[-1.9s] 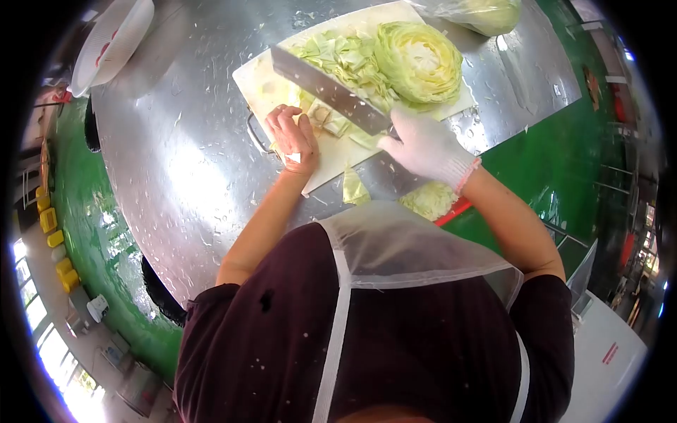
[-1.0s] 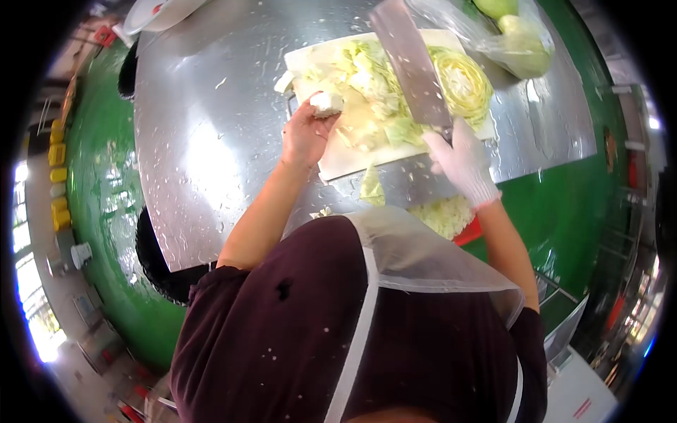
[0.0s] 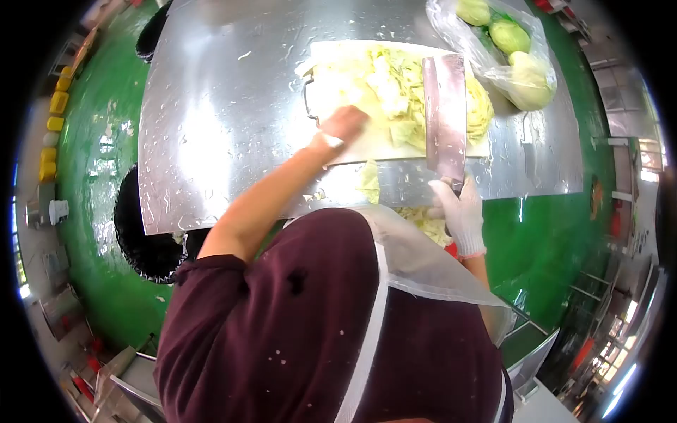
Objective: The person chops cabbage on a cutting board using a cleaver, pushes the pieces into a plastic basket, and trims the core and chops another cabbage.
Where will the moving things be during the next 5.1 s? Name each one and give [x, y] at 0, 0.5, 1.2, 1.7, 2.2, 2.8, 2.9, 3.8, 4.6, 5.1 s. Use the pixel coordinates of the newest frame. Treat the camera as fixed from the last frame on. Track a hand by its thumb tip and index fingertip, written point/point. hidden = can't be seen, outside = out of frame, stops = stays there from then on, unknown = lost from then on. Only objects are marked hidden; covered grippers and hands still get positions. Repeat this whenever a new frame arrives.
steel cleaver: [445, 122] [454, 144] [444, 146] [401, 131] [499, 194] [499, 185] [488, 147] [477, 117] [465, 105] [415, 149]
half cabbage head: [477, 109] [477, 109] [477, 109] [477, 109] [460, 102] [481, 86] [465, 40] [391, 26] [405, 111] [356, 136]
pile of chopped cabbage: [391, 90] [391, 90] [391, 90] [398, 95] [409, 115] [409, 115] [409, 115] [487, 142] [488, 135] [465, 144]
loose cabbage leaf: [369, 182] [369, 182] [378, 123] [372, 125] hidden hidden hidden hidden hidden hidden
small cabbage core chunk: [360, 119] [136, 191] hidden hidden hidden hidden hidden hidden hidden hidden
left hand: [346, 128]/[357, 114] [235, 150]/[238, 134] [376, 126]/[381, 109] [359, 139]/[364, 128] [451, 82]/[432, 62] [463, 67]/[460, 50] [434, 20]/[427, 6] [339, 20]/[330, 2] [368, 155]/[387, 131] [313, 184]/[330, 165]
right hand: [437, 181]/[445, 182] [442, 204]/[458, 200] [444, 207]/[455, 205] [435, 181]/[442, 180] [465, 232]/[472, 229] [469, 216]/[474, 212] [458, 193]/[463, 188] [448, 148]/[453, 144] [452, 149]/[452, 151] [432, 198]/[433, 189]

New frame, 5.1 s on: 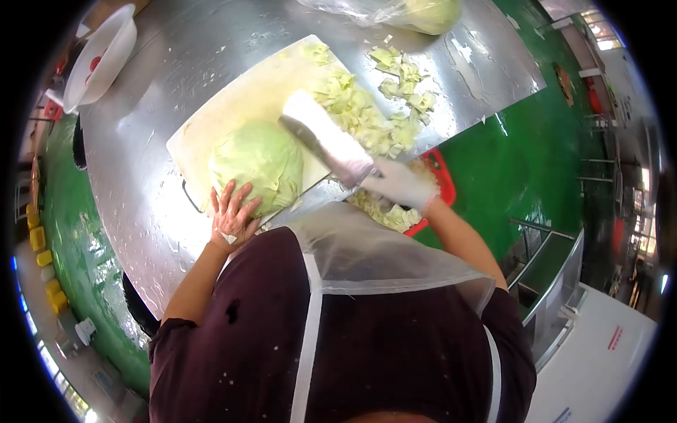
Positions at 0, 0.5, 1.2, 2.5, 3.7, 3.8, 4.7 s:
steel cleaver: [328, 140] [322, 82] [295, 99] [296, 106] [262, 132] [252, 126] [259, 148]
half cabbage head: [257, 165] [265, 150] [267, 130] stops
pile of chopped cabbage: [379, 106] [388, 77] [396, 86] stops
left hand: [257, 219]/[259, 197] [275, 188]/[269, 164] [282, 158]/[277, 144] [263, 149]/[260, 139] [254, 149]/[252, 141] [253, 146]/[250, 139] [256, 152]/[252, 144]
right hand: [366, 181]/[367, 168] [364, 139]/[378, 132] [337, 142]/[351, 135] [339, 164]/[357, 154] [315, 168]/[330, 159] [299, 155]/[311, 147] [316, 179]/[330, 167]

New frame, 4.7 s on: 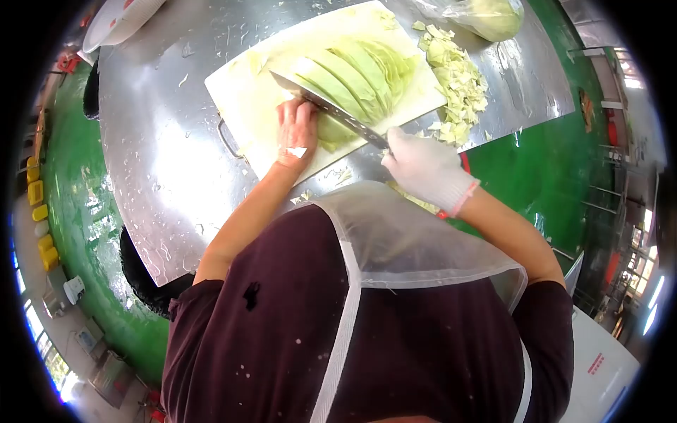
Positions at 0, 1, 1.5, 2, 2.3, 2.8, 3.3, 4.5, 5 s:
steel cleaver: [330, 109] [322, 107] [408, 35] [380, 67] [394, 90] [402, 97] [437, 93] [394, 54] [386, 65]
half cabbage head: [347, 90] [347, 90] [347, 90] [356, 76] [360, 80] [376, 91] [377, 92] [352, 71] [352, 71]
left hand: [312, 114]/[311, 105] [311, 119]/[314, 112] [312, 123]/[284, 100] [373, 65]/[316, 37] [363, 93]/[344, 40] [393, 111]/[352, 47] [360, 113]/[373, 55] [357, 112]/[344, 49] [362, 107]/[332, 50]
right hand: [389, 153]/[402, 145] [368, 152]/[379, 147] [438, 101]/[449, 101] [393, 129]/[398, 128] [391, 152]/[402, 150] [392, 158]/[404, 156] [430, 156]/[433, 154] [425, 112]/[434, 110] [418, 117]/[425, 116]

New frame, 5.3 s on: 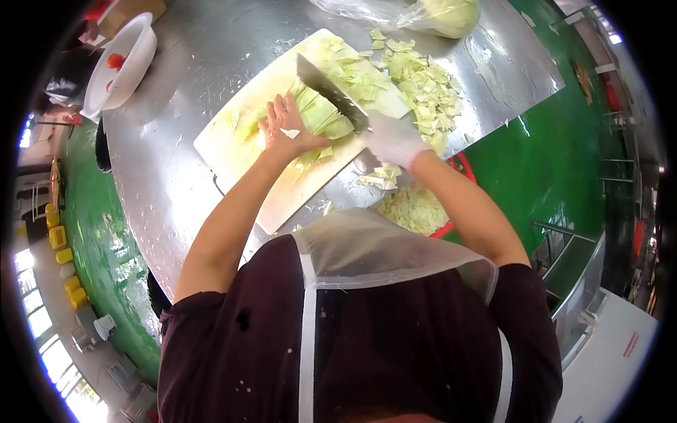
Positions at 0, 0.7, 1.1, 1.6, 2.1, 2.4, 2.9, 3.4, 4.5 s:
steel cleaver: [332, 93] [341, 92] [319, 99] [318, 76] [304, 109] [285, 96] [312, 96] [285, 98] [291, 115]
left hand: [325, 143]/[287, 94] [319, 154]/[277, 100] [316, 152]/[277, 103] [315, 154]/[273, 101] [312, 159]/[267, 107] [312, 155]/[272, 110] [319, 148]/[278, 111] [312, 144]/[289, 115] [303, 142]/[287, 125]
right hand: [367, 130]/[370, 132] [372, 146]/[380, 136] [360, 145]/[371, 137] [346, 118]/[355, 117] [351, 154]/[361, 145] [330, 128]/[337, 126] [361, 143]/[373, 135] [334, 124]/[340, 122] [332, 149]/[340, 146]

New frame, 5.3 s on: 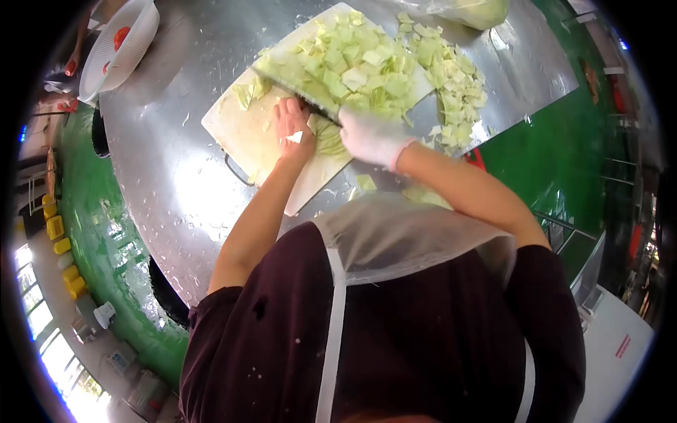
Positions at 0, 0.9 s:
steel cleaver: [296, 93] [331, 55]
left hand: [304, 112]/[300, 108] [248, 90]/[233, 87]
right hand: [346, 127]/[353, 122] [366, 118]/[376, 118]

